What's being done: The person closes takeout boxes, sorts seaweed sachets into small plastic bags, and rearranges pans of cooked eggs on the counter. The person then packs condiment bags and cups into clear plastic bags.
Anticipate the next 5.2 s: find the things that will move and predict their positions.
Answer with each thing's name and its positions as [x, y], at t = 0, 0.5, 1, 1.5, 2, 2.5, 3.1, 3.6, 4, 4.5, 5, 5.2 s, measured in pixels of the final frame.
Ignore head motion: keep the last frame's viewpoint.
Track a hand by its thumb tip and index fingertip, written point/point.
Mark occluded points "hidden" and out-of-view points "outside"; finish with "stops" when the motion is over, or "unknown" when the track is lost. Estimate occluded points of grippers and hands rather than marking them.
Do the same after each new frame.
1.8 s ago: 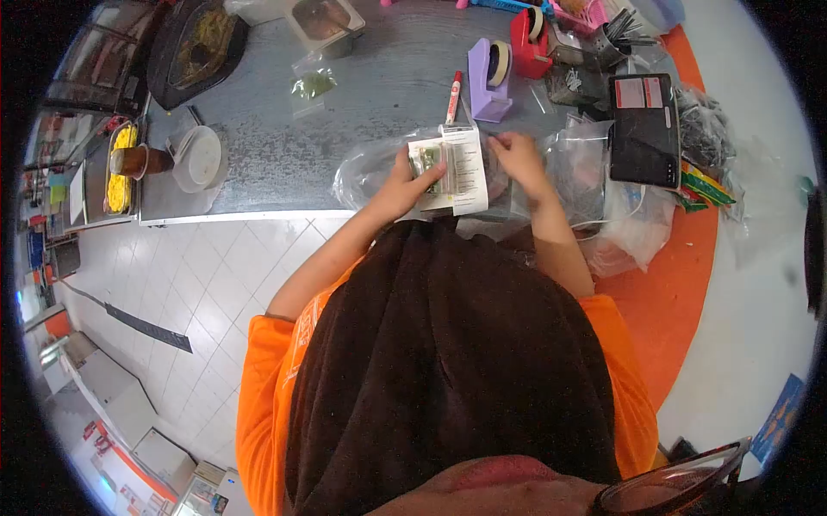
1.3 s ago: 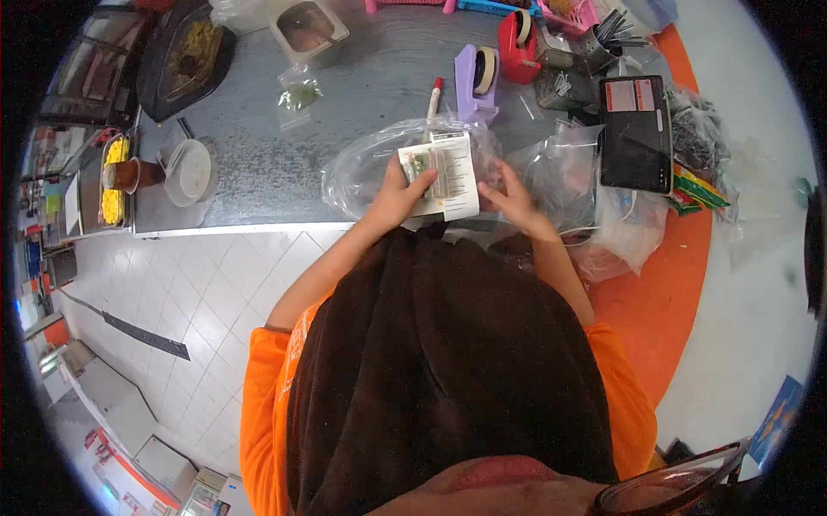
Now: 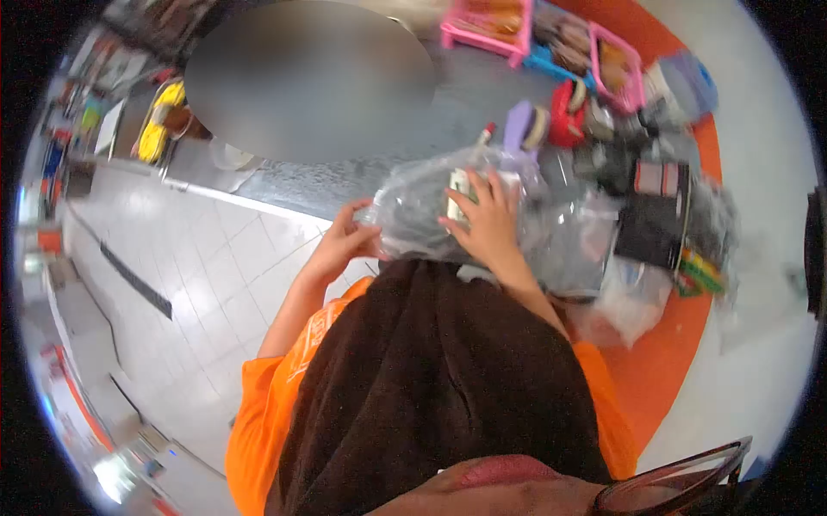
large clear plastic bag: [439, 206] [464, 203] stops
stacked cups of brown drink: [181, 121] [181, 121] [181, 121] [175, 119] [177, 119] [189, 110] [391, 126] [384, 123] stops
left hand: [373, 225]/[372, 205] [312, 338]/[305, 334] [244, 323]/[250, 323] [227, 338]/[232, 340] [204, 329]/[206, 328] [237, 356]/[238, 356] [230, 316]/[229, 313] [302, 272]/[308, 266] [510, 329]/[521, 319] [602, 352]/[617, 345] [625, 331]/[646, 322] [630, 338]/[652, 333]
right hand: [447, 215]/[459, 197] [281, 273]/[277, 271] [170, 193]/[168, 148] [164, 141]/[167, 103] [168, 140]/[171, 100] [173, 131]/[196, 89] [358, 136]/[419, 123] [372, 325]/[359, 301] [656, 301]/[659, 303] [655, 295]/[658, 294] [663, 330]/[663, 329] [666, 334]/[666, 330]

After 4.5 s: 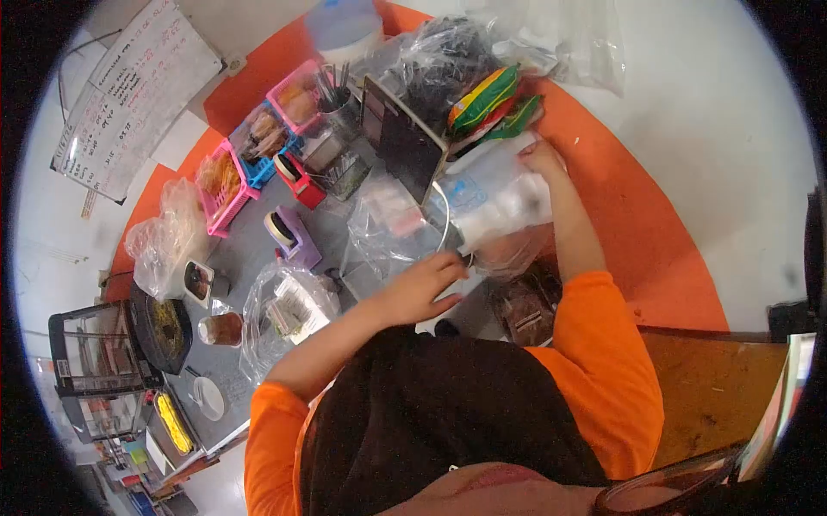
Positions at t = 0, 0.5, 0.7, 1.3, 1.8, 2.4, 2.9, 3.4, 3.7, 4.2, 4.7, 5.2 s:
small clear plastic bag: hidden hidden [531, 177] [542, 191] [695, 132] [397, 363] [230, 499] outside [236, 515] [230, 496] [205, 464] [194, 382]
left hand: [458, 298]/[468, 273] [510, 229]/[516, 197] [515, 229]/[527, 197] [522, 199]/[525, 174] [503, 173]/[504, 156] [432, 270]/[442, 215] [259, 463]/[252, 445] [251, 493]/[248, 495] [256, 489]/[258, 487] [254, 473]/[252, 476] [230, 457]/[230, 460] [185, 437]/[186, 437]
right hand: [517, 158]/[521, 151] [539, 176]/[540, 175] [545, 174]/[542, 171] [547, 174]/[542, 166] unknown

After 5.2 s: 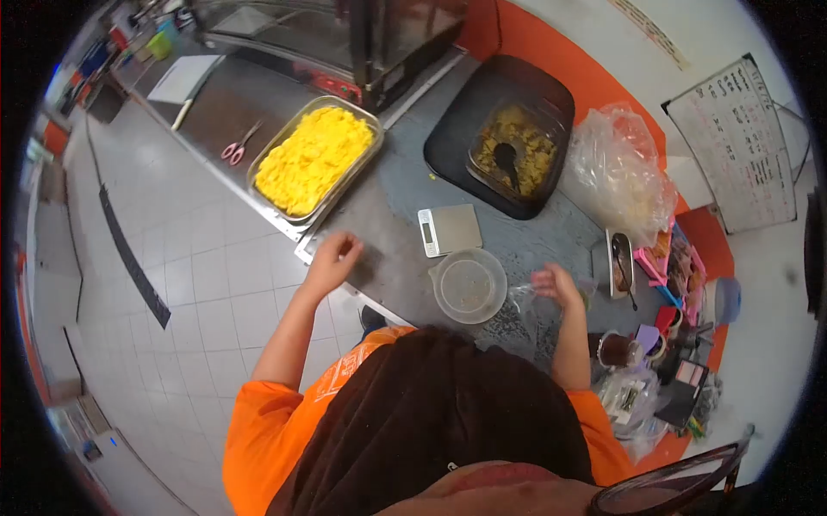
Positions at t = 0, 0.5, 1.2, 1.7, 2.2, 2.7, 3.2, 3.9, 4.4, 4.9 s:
black mesh food cover: [500, 135] [504, 130] [552, 74] [550, 80] [510, 72] [494, 56] [514, 48] [528, 65] [526, 58] [487, 113]
nearly empty egg pan with black spoon: [516, 152] [516, 152] [514, 150] [406, 176] [238, 116] stops
full pan of scrambled eggs: [314, 159] [314, 159] [314, 159] [314, 159] [314, 159] [311, 153] [329, 180] [424, 168] [485, 127] [491, 109]
left hand: [365, 249]/[359, 246] [430, 140]/[439, 149] [484, 37]/[492, 39] [502, 61]/[506, 60] [453, 61]/[457, 63] [424, 27]/[428, 30] outside/[442, 5] [456, 5]/[469, 15] [454, 31]/[468, 35] [411, 130]/[418, 126]
right hand: [548, 261]/[538, 272] [562, 189]/[546, 199] [526, 200]/[526, 193] [464, 224]/[459, 208] [259, 138]/[262, 127] [311, 174]/[314, 167] [381, 144]/[380, 141] [491, 175]/[490, 170] [515, 172]/[520, 172] [481, 188]/[477, 186]

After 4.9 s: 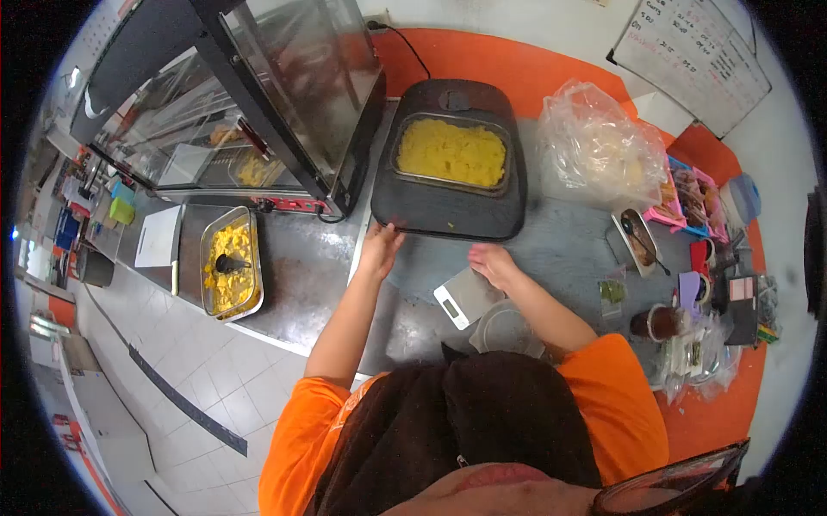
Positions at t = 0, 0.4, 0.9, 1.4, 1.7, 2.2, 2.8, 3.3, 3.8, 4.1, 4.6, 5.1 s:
small clear plastic bag: hidden [563, 335] [569, 353] [631, 369] [646, 396] [599, 458] outside outside outside [493, 502] [522, 503] [534, 511]
left hand: [389, 223]/[393, 214] [456, 311]/[461, 296] [563, 362]/[556, 357] [624, 377]/[618, 357] [635, 399]/[631, 394] [578, 461]/[563, 462] outside outside outside [496, 507]/[480, 502] [492, 504]/[485, 512] [513, 507]/[505, 514]
right hand: [479, 242]/[474, 240] [547, 342]/[568, 319] [572, 352]/[579, 340] [624, 384]/[624, 379] [638, 407]/[637, 400] [623, 450]/[612, 454] outside outside [481, 515]/[484, 512] [493, 495]/[501, 492] [536, 490]/[537, 491] [531, 500]/[520, 512]

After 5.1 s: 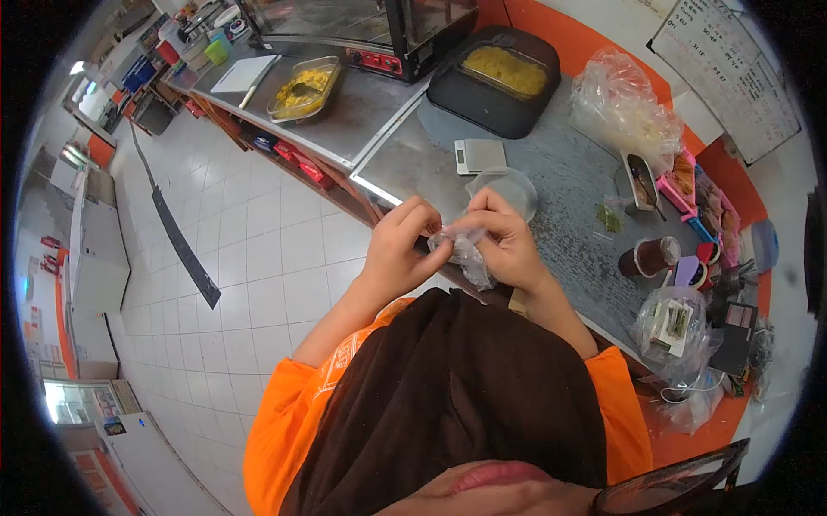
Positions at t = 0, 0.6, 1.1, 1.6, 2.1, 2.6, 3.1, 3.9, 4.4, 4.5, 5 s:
small clear plastic bag: [465, 253] [430, 270] [394, 319] [407, 349] [453, 364] [492, 358] [491, 349] [474, 376] [492, 318] [488, 310] [483, 295]
left hand: [444, 237]/[433, 227] [369, 253]/[361, 242] [367, 290]/[362, 285] [396, 337]/[393, 328] [459, 355]/[449, 352] [476, 337]/[462, 343] [465, 326]/[449, 332] [461, 355]/[462, 346] [436, 286]/[436, 290] [445, 284]/[441, 286] [433, 271]/[424, 271]
right hand: [467, 237]/[450, 228] [480, 252]/[466, 243] [425, 320]/[431, 307] [433, 354]/[437, 343] [466, 363]/[488, 348] [508, 370]/[528, 377] [523, 340]/[546, 320] [490, 398]/[514, 396] [545, 325]/[565, 341] [545, 317]/[558, 320] [548, 294]/[549, 282]

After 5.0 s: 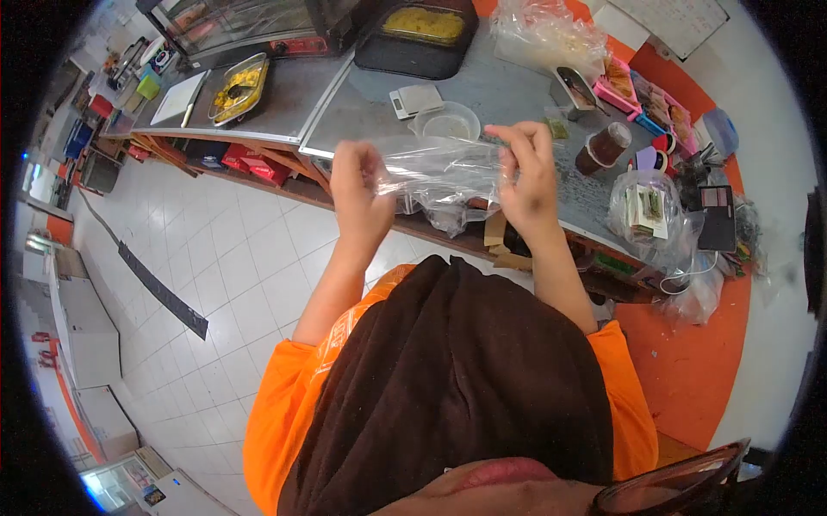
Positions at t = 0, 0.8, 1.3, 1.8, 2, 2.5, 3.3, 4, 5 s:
stacked cups of brown drink: [602, 148] [602, 148] [602, 148] [602, 148] [602, 148] [602, 148] [602, 148] [607, 143] [548, 156]
small clear plastic bag: [439, 172] [471, 178] [532, 168] [581, 179] [576, 169] [572, 123] [553, 157] [547, 157] [545, 160]
left hand: [386, 166]/[377, 163] [420, 171]/[405, 179] [484, 158]/[474, 166] [550, 162]/[543, 172] [553, 160]/[556, 162] [547, 111]/[536, 113] [540, 150]/[545, 147] [537, 145]/[532, 144] [533, 132]/[528, 138]
right hand: [502, 159]/[496, 142] [528, 173]/[534, 164] [580, 173]/[597, 158] [612, 186]/[625, 191] [599, 182]/[611, 178] [598, 138]/[608, 130] [558, 163]/[565, 148] [590, 143]/[621, 145] [554, 179]/[566, 163]

